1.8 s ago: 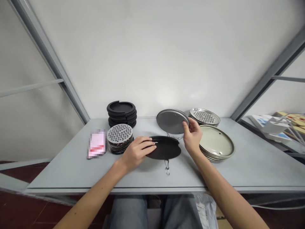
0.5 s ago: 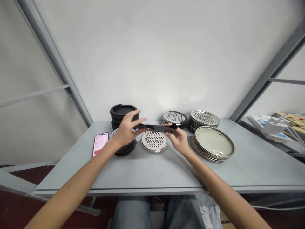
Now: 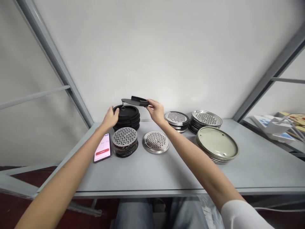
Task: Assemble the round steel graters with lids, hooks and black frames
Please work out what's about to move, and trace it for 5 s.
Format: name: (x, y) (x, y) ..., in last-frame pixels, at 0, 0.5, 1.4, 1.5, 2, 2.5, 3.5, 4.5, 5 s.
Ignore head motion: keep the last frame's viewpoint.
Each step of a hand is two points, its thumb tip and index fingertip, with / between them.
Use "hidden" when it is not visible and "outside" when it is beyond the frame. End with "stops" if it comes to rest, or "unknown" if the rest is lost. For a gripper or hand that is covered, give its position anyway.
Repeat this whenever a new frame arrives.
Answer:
black round frame with hook: (136, 102) (129, 109) stops
perforated steel lid: (156, 141) (156, 141) (156, 141) (156, 141) (156, 141) (156, 141) (160, 135) (188, 108) (210, 115)
left hand: (117, 108)/(115, 106) (117, 111)/(116, 107) (120, 109)/(115, 108) (119, 109)/(115, 108) (118, 109)/(115, 106) (165, 151)/(160, 135) (161, 142)/(156, 134) (148, 134)/(155, 132) (152, 136)/(156, 131)
right hand: (147, 106)/(145, 100) (144, 109)/(138, 104) (135, 110)/(138, 104) (134, 110)/(137, 104) (140, 108)/(141, 106) (165, 132)/(162, 130) (174, 131)/(167, 125) (200, 106)/(201, 105) (224, 117)/(227, 117)

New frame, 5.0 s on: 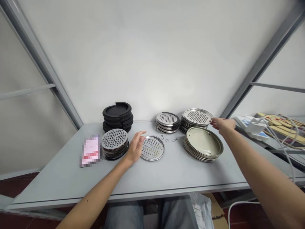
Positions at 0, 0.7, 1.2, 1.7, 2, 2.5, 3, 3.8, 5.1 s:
left hand: (142, 137)/(146, 133) (145, 139)/(150, 137) (148, 141)/(149, 137) (154, 160)/(146, 137) (154, 160)/(144, 136) (153, 161)/(146, 135) (154, 162)/(145, 134) (155, 160)/(144, 135) (157, 162)/(149, 135)
right hand: (210, 118)/(213, 118) (209, 120)/(210, 121) (210, 117)/(211, 116) (154, 139)/(150, 139) (156, 138)/(153, 138) (154, 139)/(151, 138) (154, 137)/(152, 137) (154, 136)/(153, 138) (158, 133)/(158, 131)

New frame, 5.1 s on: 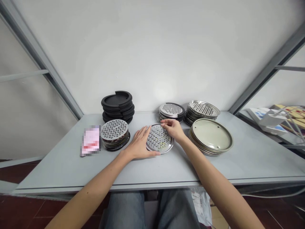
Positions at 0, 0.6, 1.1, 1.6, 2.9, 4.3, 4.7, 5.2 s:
flat perforated steel disc: (159, 137) (159, 133) (159, 128) (158, 128) (115, 127) stops
round steel base tray: (161, 148) (161, 148) (161, 148) (161, 148) (161, 148) (156, 141) (178, 130) (215, 129)
left hand: (159, 155)/(151, 126) (159, 159)/(151, 125) (157, 150)/(147, 122) (164, 142)/(159, 115) (124, 136)/(116, 117) (156, 160)/(150, 129) (154, 157)/(148, 129) (153, 154)/(156, 140)
right hand: (161, 124)/(160, 123) (162, 121)/(162, 120) (167, 118)/(167, 117) (166, 119)/(166, 116) (160, 123)/(158, 124) (160, 128)/(156, 124) (194, 118)/(192, 117) (229, 119)/(230, 117)

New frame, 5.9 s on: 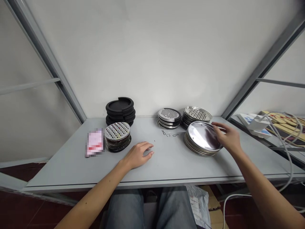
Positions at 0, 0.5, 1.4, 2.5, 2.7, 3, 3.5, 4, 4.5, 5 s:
black round frame with hook: (179, 116) (179, 116) (177, 116) (151, 133) (152, 134) (154, 135) (157, 134) (165, 125) (182, 115) (162, 122)
round steel grater with lid: (168, 114) (168, 114) (167, 114) (150, 129) (152, 131) (153, 133) (150, 129) (152, 125) (151, 134) (150, 136)
left hand: (152, 153)/(154, 148) (152, 152)/(155, 149) (154, 140)/(155, 139) (146, 134)/(147, 130) (148, 136)/(149, 130) (152, 140)/(153, 132) (152, 136)/(150, 136) (147, 132)/(148, 131) (153, 142)/(156, 135) (151, 146)/(156, 141)
right hand: (212, 127)/(211, 125) (171, 137)/(168, 133) (165, 122)/(163, 115) (159, 135)/(160, 122) (159, 135)/(160, 128) (161, 134)/(161, 126) (163, 130)/(163, 122) (173, 122)/(175, 114) (190, 114)/(194, 108) (171, 123)/(170, 115)

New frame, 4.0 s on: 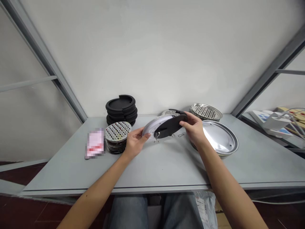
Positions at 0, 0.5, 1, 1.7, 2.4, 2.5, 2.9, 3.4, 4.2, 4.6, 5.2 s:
black round frame with hook: (171, 125) (189, 113) (166, 122) (158, 134) (160, 128) (160, 126) (165, 115) (105, 96) (114, 103) (119, 102) (118, 102)
round steel grater with lid: (156, 125) (154, 135) (153, 136) (153, 139) stops
left hand: (150, 133)/(151, 132) (157, 144)/(160, 136) (155, 147)/(160, 142) (154, 139)/(156, 129) (150, 135)/(153, 126) (153, 134)/(156, 125) (153, 121)/(160, 116) (99, 101)/(98, 94) (97, 105)/(101, 100) (105, 107)/(109, 100) (109, 108)/(110, 103)
right hand: (179, 122)/(181, 113) (200, 112)/(204, 105) (177, 122)/(176, 113) (162, 137)/(158, 127) (170, 130)/(167, 125) (171, 129)/(167, 125) (173, 126)/(188, 113) (170, 126)/(171, 120) (143, 115)/(143, 105) (130, 108)/(132, 98) (130, 107)/(133, 99)

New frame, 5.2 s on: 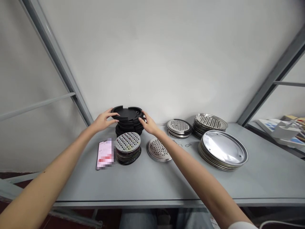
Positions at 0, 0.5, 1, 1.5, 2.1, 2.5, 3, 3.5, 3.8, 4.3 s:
left hand: (120, 120)/(120, 115) (124, 123)/(122, 114) (126, 123)/(124, 113) (116, 117)/(120, 119) (116, 118)/(125, 118) (108, 117)/(110, 115) (116, 113)/(113, 111) (157, 139)/(160, 128) (171, 161)/(161, 138) (170, 160)/(158, 135)
right hand: (139, 118)/(140, 110) (138, 119)/(140, 111) (138, 119)/(141, 111) (145, 116)/(143, 116) (140, 116)/(137, 116) (142, 115)/(143, 114) (138, 117)/(141, 112) (163, 123)/(159, 122) (168, 139)/(166, 136) (167, 141)/(164, 137)

